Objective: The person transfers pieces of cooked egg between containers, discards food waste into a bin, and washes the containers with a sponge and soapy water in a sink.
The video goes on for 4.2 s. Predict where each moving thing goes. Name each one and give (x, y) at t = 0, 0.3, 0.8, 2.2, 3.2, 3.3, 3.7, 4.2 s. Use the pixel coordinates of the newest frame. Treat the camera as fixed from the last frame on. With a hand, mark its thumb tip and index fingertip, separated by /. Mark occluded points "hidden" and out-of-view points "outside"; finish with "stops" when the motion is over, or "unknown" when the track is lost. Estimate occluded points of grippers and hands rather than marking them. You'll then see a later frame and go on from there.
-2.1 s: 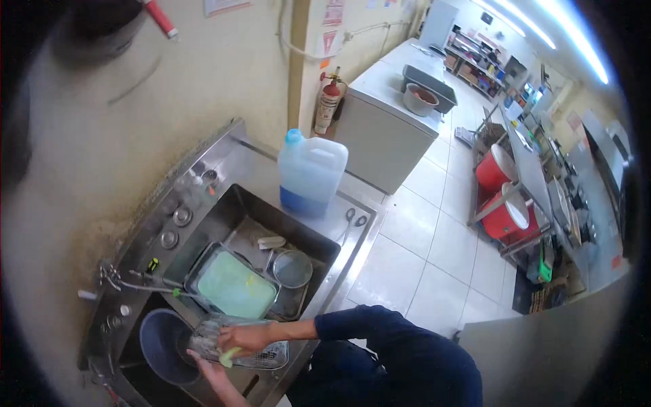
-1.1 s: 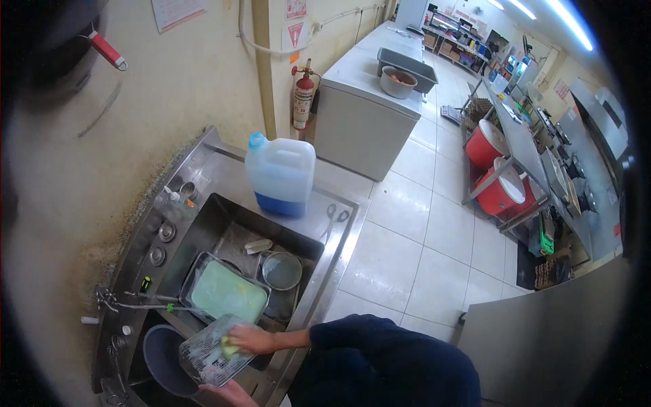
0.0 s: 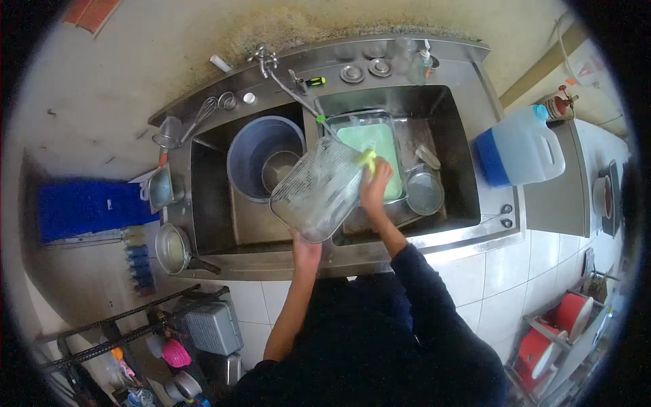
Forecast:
rectangular wire mesh basket: (317, 189) (318, 186) (320, 188) (382, 168) (416, 174) stops
yellow-green sponge: (368, 160) (351, 172) (320, 183) (412, 139) (452, 248) (454, 251) (447, 233) (355, 191)
light green plastic tray: (371, 151) (371, 151) (371, 151) (371, 151) (371, 151) (371, 151) (356, 167) (363, 173)
left hand: (290, 226)/(304, 213) (294, 223)/(311, 210) (298, 212)/(306, 198) (365, 193)/(367, 186) (400, 205)/(408, 201) (386, 197)/(385, 186) (343, 197)/(333, 194) (349, 198)/(346, 190)
right hand: (355, 178)/(361, 166) (351, 184)/(356, 172) (328, 190)/(327, 178) (411, 145)/(412, 142) (462, 244)/(456, 239) (465, 246)/(459, 241) (457, 225)/(449, 223) (360, 194)/(360, 184)

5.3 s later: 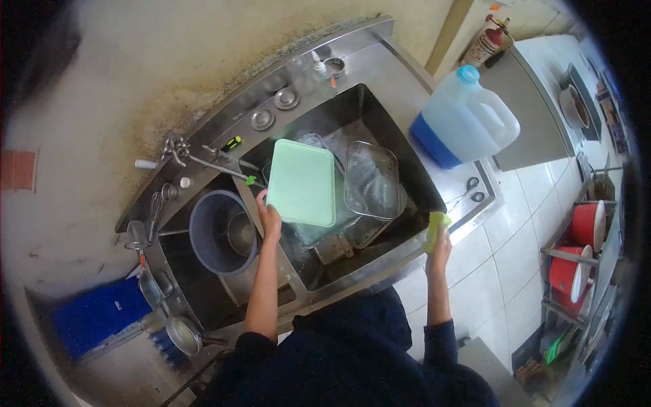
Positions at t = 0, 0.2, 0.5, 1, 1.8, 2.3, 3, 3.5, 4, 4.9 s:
rectangular wire mesh basket: (372, 180) (372, 180) (366, 177) (331, 227) (277, 278) (281, 278) (280, 289) (291, 282) (280, 291) (282, 276)
yellow-green sponge: (435, 231) (447, 255) (444, 273) (414, 205) (261, 260) (262, 279) (273, 247) (270, 298) (294, 238) (271, 273)
light green plastic tray: (302, 183) (320, 187) stops
left hand: (275, 206)/(271, 191) (325, 208)/(322, 189) (367, 216)/(373, 207) (255, 240)/(266, 234) (259, 286)/(263, 275) (257, 291)/(268, 281) (257, 304)/(263, 293) (258, 295)/(269, 291) (249, 307)/(257, 295) (259, 286)/(267, 283)
right hand: (443, 224)/(435, 221) (457, 251)/(451, 245) (457, 272)/(451, 265) (409, 210)/(406, 200) (267, 268)/(263, 259) (268, 278)/(265, 270) (273, 253)/(272, 245) (283, 297)/(266, 294) (290, 239)/(290, 234) (263, 277)/(262, 271)

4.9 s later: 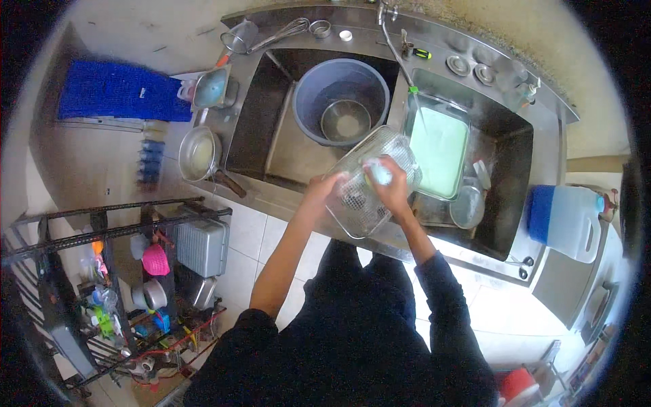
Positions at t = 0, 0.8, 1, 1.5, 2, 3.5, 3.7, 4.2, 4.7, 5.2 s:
rectangular wire mesh basket: (368, 183) (371, 174) (370, 175) (378, 170) (410, 145) (435, 141) (430, 155) (431, 142) (444, 146) (429, 118)
yellow-green sponge: (377, 172) (356, 201) (415, 177) (404, 183) hidden (470, 190) stops
left hand: (342, 173)/(347, 176) (334, 187)/(332, 177) (331, 184)/(333, 178) (337, 168)/(344, 169) (360, 138)/(372, 144) (414, 147)/(397, 150) (422, 158)/(403, 159) (424, 148)/(403, 139) (432, 143)/(423, 155) (410, 119)/(413, 126)
right hand: (367, 169)/(370, 163) (373, 208)/(362, 195) (408, 185)/(411, 169) (410, 194)/(414, 178) (469, 169)/(462, 164) (447, 172)/(455, 169) (447, 179)/(455, 180) (442, 171)/(458, 166) (458, 172)/(464, 168) (438, 183)/(447, 187)

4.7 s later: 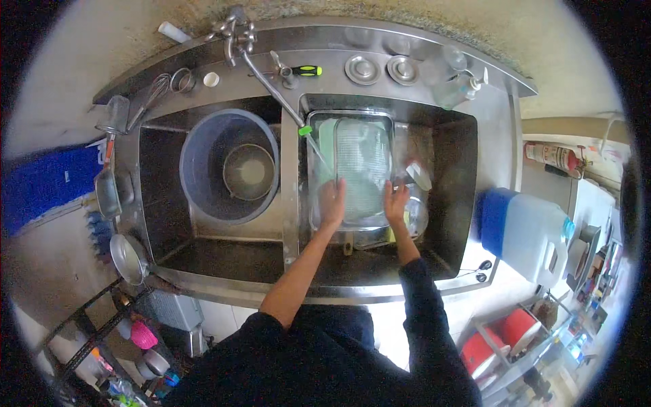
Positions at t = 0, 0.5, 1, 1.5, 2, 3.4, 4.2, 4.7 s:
rectangular wire mesh basket: (362, 171) (328, 175) (339, 211) (339, 169) (353, 167) (358, 177) (357, 182) (350, 182)
yellow-green sponge: (401, 224) (401, 224) (401, 224) (401, 224) (401, 224) (393, 237) (417, 218) (417, 218)
light green plastic tray: (351, 165) (352, 168) (398, 178) (441, 189) (439, 181) stops
left hand: (345, 182)/(338, 193) (304, 189)/(311, 188) (311, 222)/(317, 219) (315, 175)/(308, 173) (339, 183)/(326, 170) (334, 182)/(331, 174) (329, 181)/(327, 168) (331, 190)/(329, 175)
right hand: (385, 190)/(393, 182) (368, 201)/(379, 199) (427, 216)/(430, 208) (458, 217)/(467, 210) (371, 191)/(383, 184) (398, 226)/(401, 219) (338, 170)/(339, 152) (332, 200)/(327, 185)

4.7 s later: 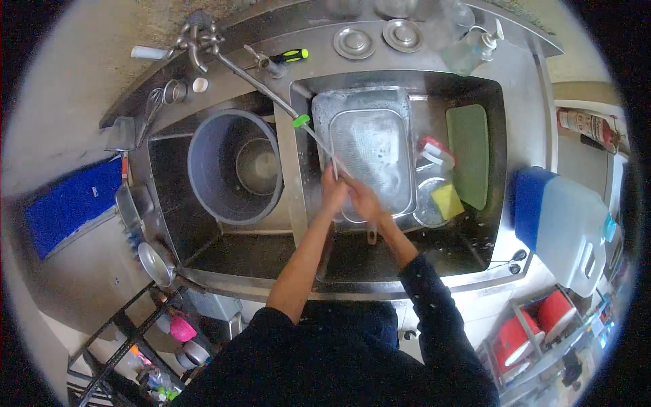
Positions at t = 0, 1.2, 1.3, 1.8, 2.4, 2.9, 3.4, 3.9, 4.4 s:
rectangular wire mesh basket: (370, 165) (381, 182) (370, 177) (439, 156) (399, 186) (388, 163) (387, 150) (366, 153) (356, 169)
left hand: (350, 176)/(346, 158) (353, 184)/(350, 162) (345, 184)/(342, 159) (435, 201)/(457, 181) (362, 148)/(375, 146) (338, 189)/(346, 187) (333, 173)/(348, 168) (343, 183)/(349, 178) (338, 180)/(335, 170)
right hand: (353, 186)/(347, 169) (392, 176)/(395, 155) (387, 176)/(388, 156) (463, 176)/(448, 151) (447, 158)/(433, 164) (431, 143)/(423, 150) (385, 167)/(383, 155) (360, 164)/(355, 165) (362, 185)/(357, 171)

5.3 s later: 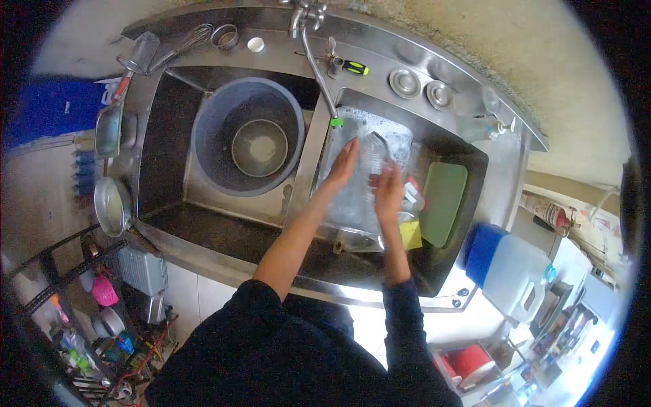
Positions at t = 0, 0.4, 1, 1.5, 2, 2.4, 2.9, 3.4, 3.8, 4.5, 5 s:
rectangular wire mesh basket: (364, 178) (381, 191) (369, 193) (333, 246) (209, 199) (226, 137) (255, 131) (260, 117) (231, 57) (229, 102) (228, 101)
black and neon screwdriver: (354, 67) (354, 67) (354, 67) (354, 67) (356, 72) (384, 100) (377, 60) (366, 32) (367, 17) (378, 23) (373, 22)
left hand: (356, 143)/(356, 140) (349, 159)/(359, 161) (332, 161)/(344, 174) (309, 222)/(312, 242) (234, 237)/(227, 219) (264, 181)/(275, 166) (293, 168)/(298, 156) (263, 151)/(262, 142) (228, 118)/(214, 103) (164, 152)/(162, 116) (179, 150)/(160, 119)
right hand: (387, 169)/(389, 161) (423, 158)/(415, 156) (389, 122)/(395, 108) (332, 6)/(327, 21) (364, 82)/(365, 70) (389, 107)/(394, 99) (370, 67)/(371, 54) (366, 53)/(364, 37) (367, 32)/(357, 27) (367, 43)/(355, 25) (368, 43)/(359, 27)

